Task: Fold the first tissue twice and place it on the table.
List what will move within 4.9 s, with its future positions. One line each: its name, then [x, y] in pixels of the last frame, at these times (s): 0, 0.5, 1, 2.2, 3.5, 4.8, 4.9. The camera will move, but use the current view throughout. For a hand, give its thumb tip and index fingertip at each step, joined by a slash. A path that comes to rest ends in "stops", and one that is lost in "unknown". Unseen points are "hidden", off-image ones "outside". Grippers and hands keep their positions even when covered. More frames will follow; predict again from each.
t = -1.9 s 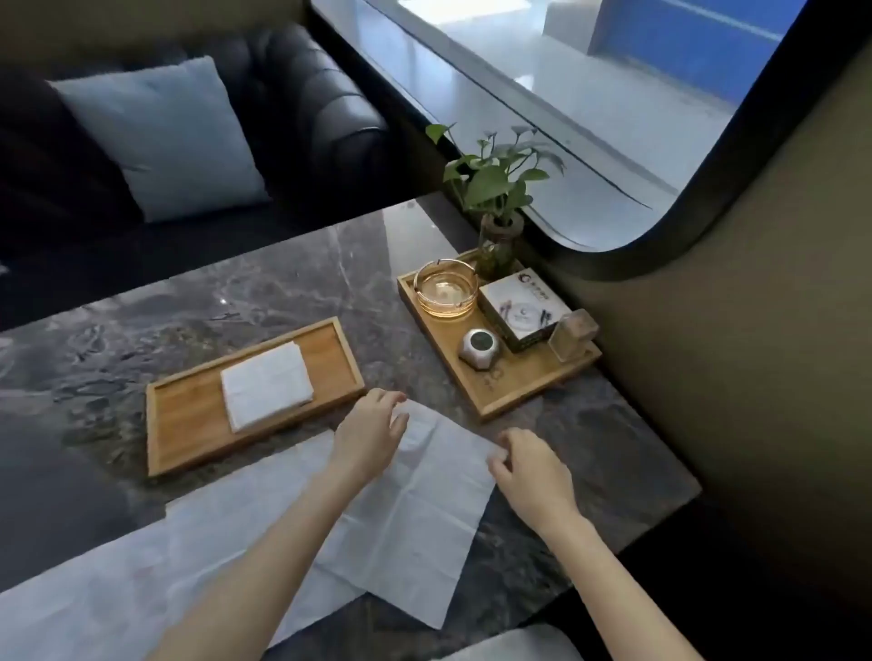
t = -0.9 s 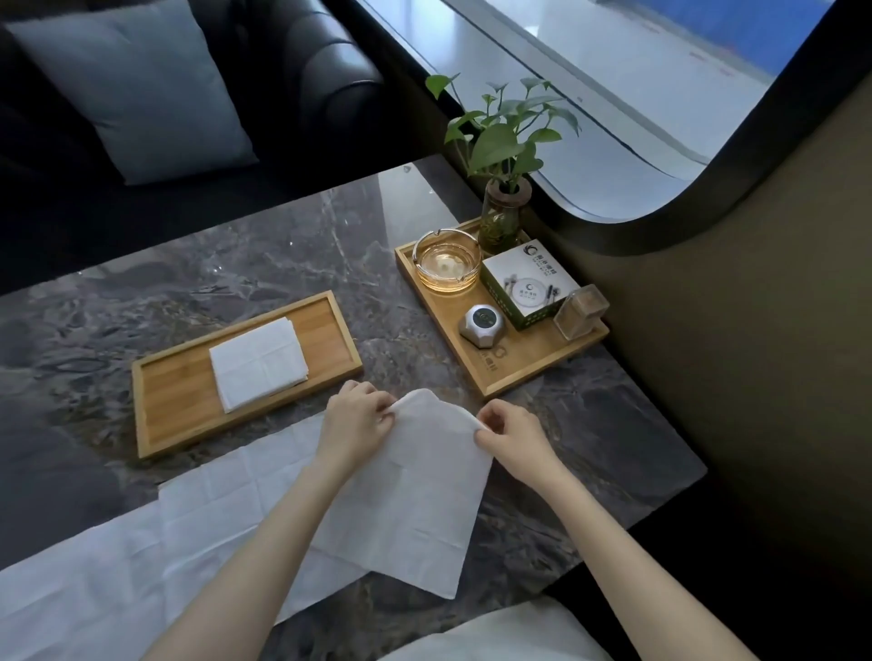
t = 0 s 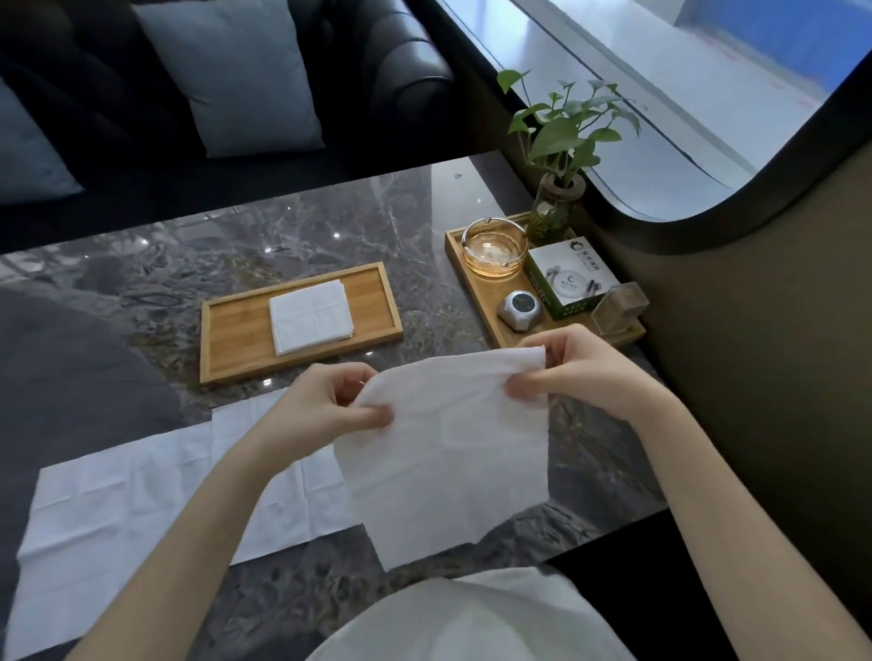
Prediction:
white paper tissue: [447, 450] [441, 437] [448, 460] [451, 465] [453, 466] [458, 442] [453, 425]
left hand: [398, 415]/[399, 403] [383, 395]/[382, 392] [379, 459]/[385, 456] [438, 468]/[434, 419] [409, 491]/[401, 441] [463, 379]/[462, 371] [458, 364]/[452, 351]
right hand: [504, 385]/[495, 373] [487, 373]/[486, 377] [507, 433]/[498, 422] [468, 458]/[468, 416] [535, 531]/[522, 486] [505, 407]/[502, 416] [492, 395]/[499, 392]

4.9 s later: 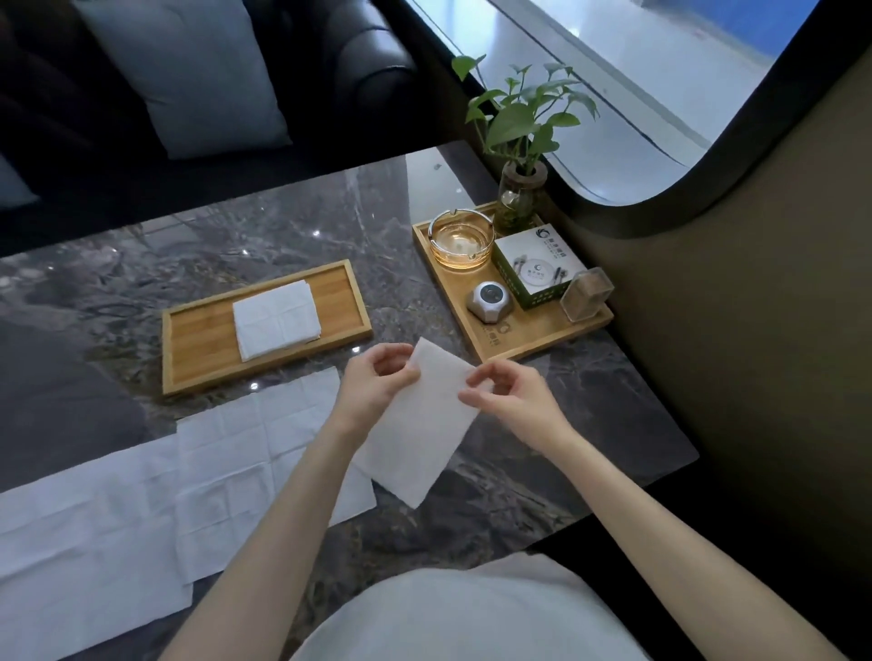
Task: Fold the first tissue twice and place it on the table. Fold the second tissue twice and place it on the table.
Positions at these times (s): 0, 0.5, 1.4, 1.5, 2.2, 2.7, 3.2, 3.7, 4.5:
white paper tissue: [420, 423] [425, 358] [416, 423] [416, 423] [416, 423] [414, 421] [410, 399] [390, 408] [390, 408]
left hand: [423, 361]/[417, 347] [387, 355]/[392, 348] [383, 415]/[378, 400] [382, 415]/[378, 402] [400, 446]/[385, 413] [412, 473]/[399, 445] [420, 450]/[402, 406] [275, 396]/[286, 392] [252, 449]/[243, 409]
right hand: [459, 390]/[466, 386] [456, 366]/[458, 356] [443, 405]/[443, 389] [444, 402]/[445, 386] [442, 426]/[447, 396] [438, 467]/[440, 429] [446, 434]/[450, 405] [372, 366]/[365, 362] [328, 395]/[329, 393]

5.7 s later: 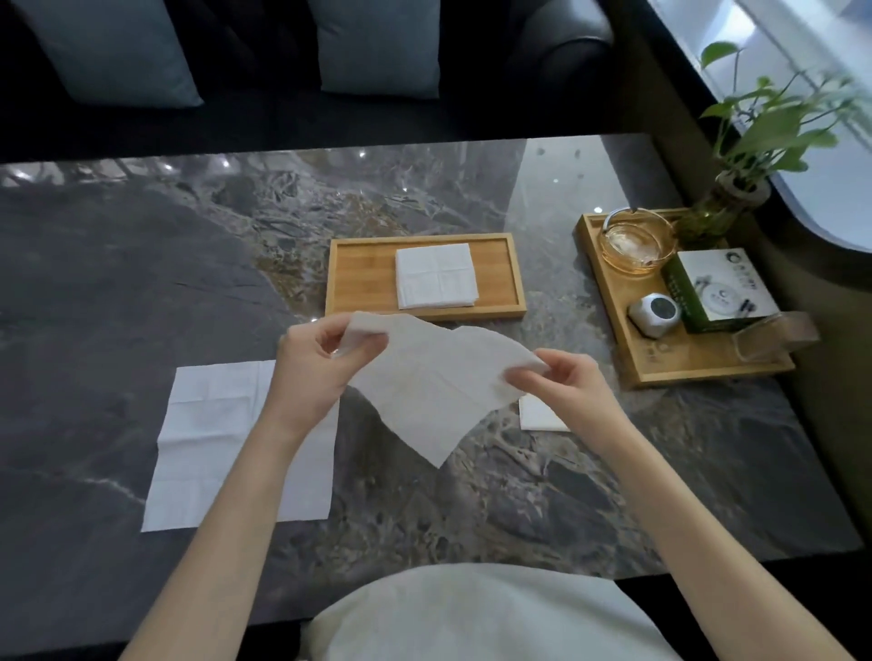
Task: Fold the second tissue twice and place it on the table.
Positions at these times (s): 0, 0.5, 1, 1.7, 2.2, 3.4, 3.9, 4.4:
white paper tissue: [439, 377] [439, 429] [442, 430] [438, 451] [440, 457] [442, 458] [442, 456] [451, 462]
left hand: [389, 333]/[391, 317] [351, 354]/[359, 347] [383, 366]/[387, 363] [366, 464]/[385, 455] [362, 505]/[378, 450] [400, 458]/[382, 422] [433, 483]/[425, 441] [479, 428]/[481, 417]
right hand: [503, 372]/[503, 379] [545, 351]/[529, 343] [501, 359]/[498, 368] [511, 452]/[498, 440] [517, 479]/[505, 451] [491, 452]/[497, 419] [513, 504]/[504, 463] [527, 482]/[517, 468]

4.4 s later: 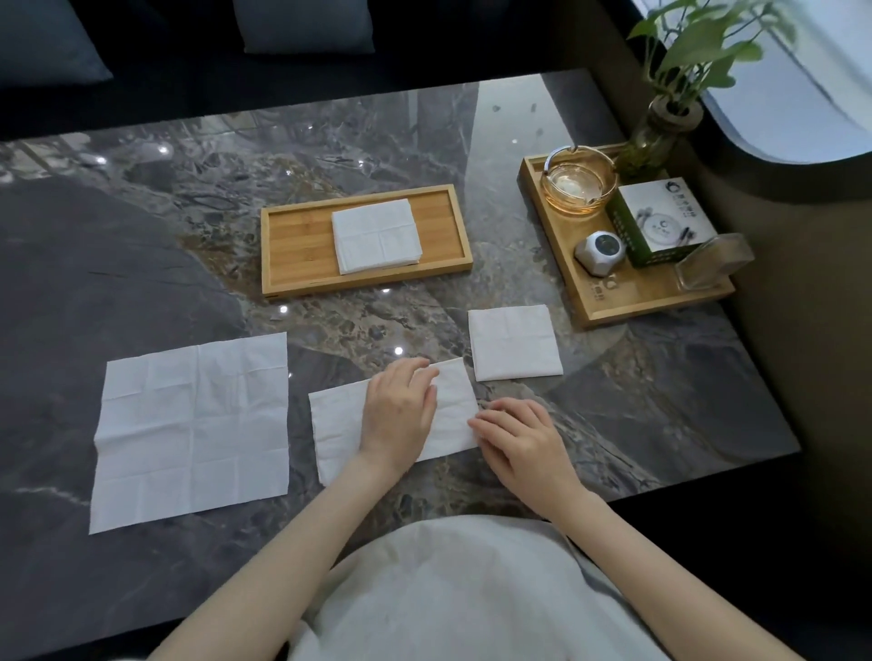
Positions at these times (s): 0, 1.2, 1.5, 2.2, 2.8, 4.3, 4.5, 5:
white paper tissue: [402, 420] [390, 328] [379, 303] [387, 384] [389, 383] [385, 368] [384, 361] [364, 366]
left hand: [430, 385]/[434, 374] [370, 283]/[366, 275] [346, 304]/[344, 291] [353, 374]/[353, 368] [352, 360]/[340, 346] [376, 414]/[360, 391] [377, 414]/[357, 380] [300, 365]/[307, 351]
right hand: [483, 430]/[474, 419] [425, 303]/[424, 279] [420, 303]/[421, 292] [419, 373]/[427, 379] [427, 350]/[433, 335] [411, 410]/[418, 371] [411, 399]/[415, 366] [376, 338]/[369, 338]

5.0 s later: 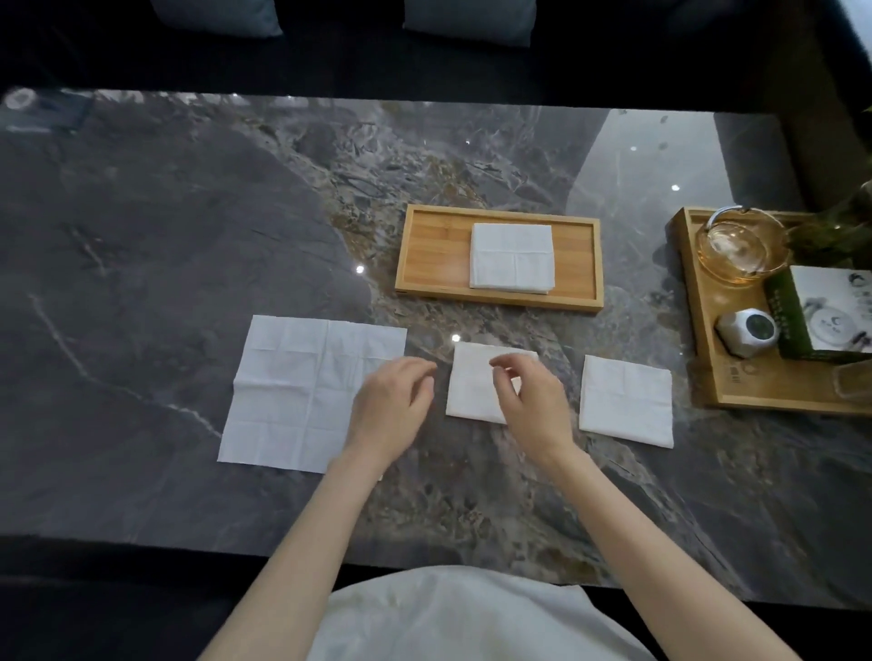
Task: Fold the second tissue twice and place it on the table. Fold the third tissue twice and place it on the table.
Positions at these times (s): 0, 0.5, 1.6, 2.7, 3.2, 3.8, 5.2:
white paper tissue: [311, 393] [311, 392] [292, 415] [251, 384] [305, 394] [327, 419] [326, 419]
left hand: [427, 372]/[433, 358] [318, 392]/[313, 347] [319, 348]/[342, 329] [203, 331]/[208, 294] [262, 349]/[268, 339] [253, 442]/[272, 427] [280, 413]/[278, 381]
right hand: [500, 365]/[491, 361] [391, 347]/[409, 319] [328, 368]/[341, 370] [364, 343]/[353, 336] [374, 344]/[371, 341] [406, 428]/[388, 419] [381, 418]/[403, 369]

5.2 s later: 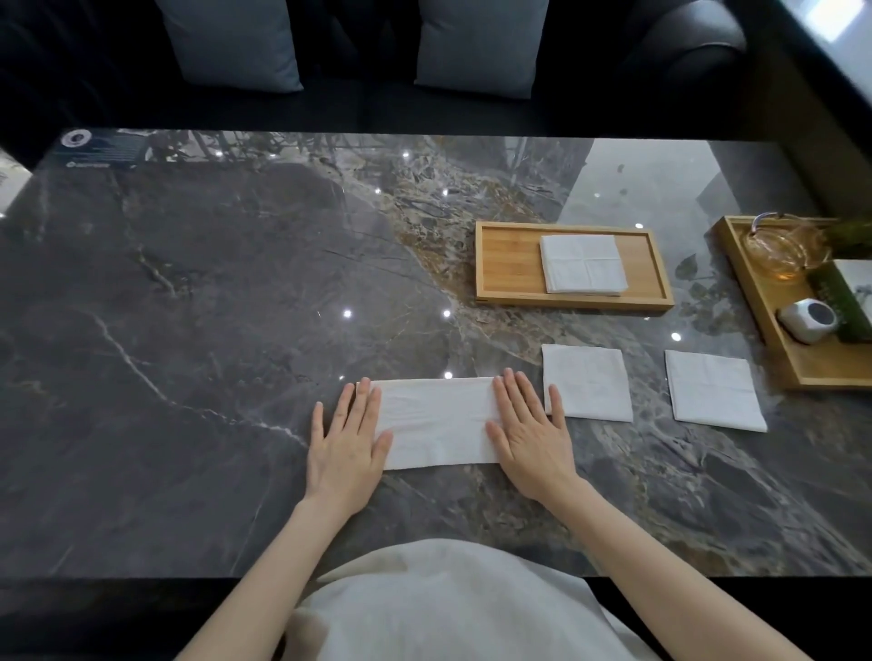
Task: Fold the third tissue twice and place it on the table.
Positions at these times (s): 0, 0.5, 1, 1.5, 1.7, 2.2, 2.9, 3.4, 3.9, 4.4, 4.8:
white paper tissue: [436, 423] [434, 422] [449, 423] [437, 422] [448, 428] [460, 407] [453, 373] [454, 407] stops
left hand: [384, 421]/[366, 394] [390, 462]/[383, 424] [456, 398]/[453, 384] [497, 373]/[492, 372] [490, 369]/[489, 373] [462, 335]/[467, 328] [419, 401]/[423, 392] [418, 394]/[421, 387] [420, 387]/[414, 368] [426, 426]/[418, 391] [436, 447]/[440, 414]
right hand: [491, 418]/[500, 371] [488, 473]/[491, 433] [522, 441]/[515, 427] [511, 448]/[508, 454] [522, 447]/[518, 448] [520, 368]/[525, 359] [495, 385]/[493, 382] [485, 383]/[484, 385] [490, 390]/[483, 373] [474, 428]/[480, 396] [477, 452]/[470, 415]

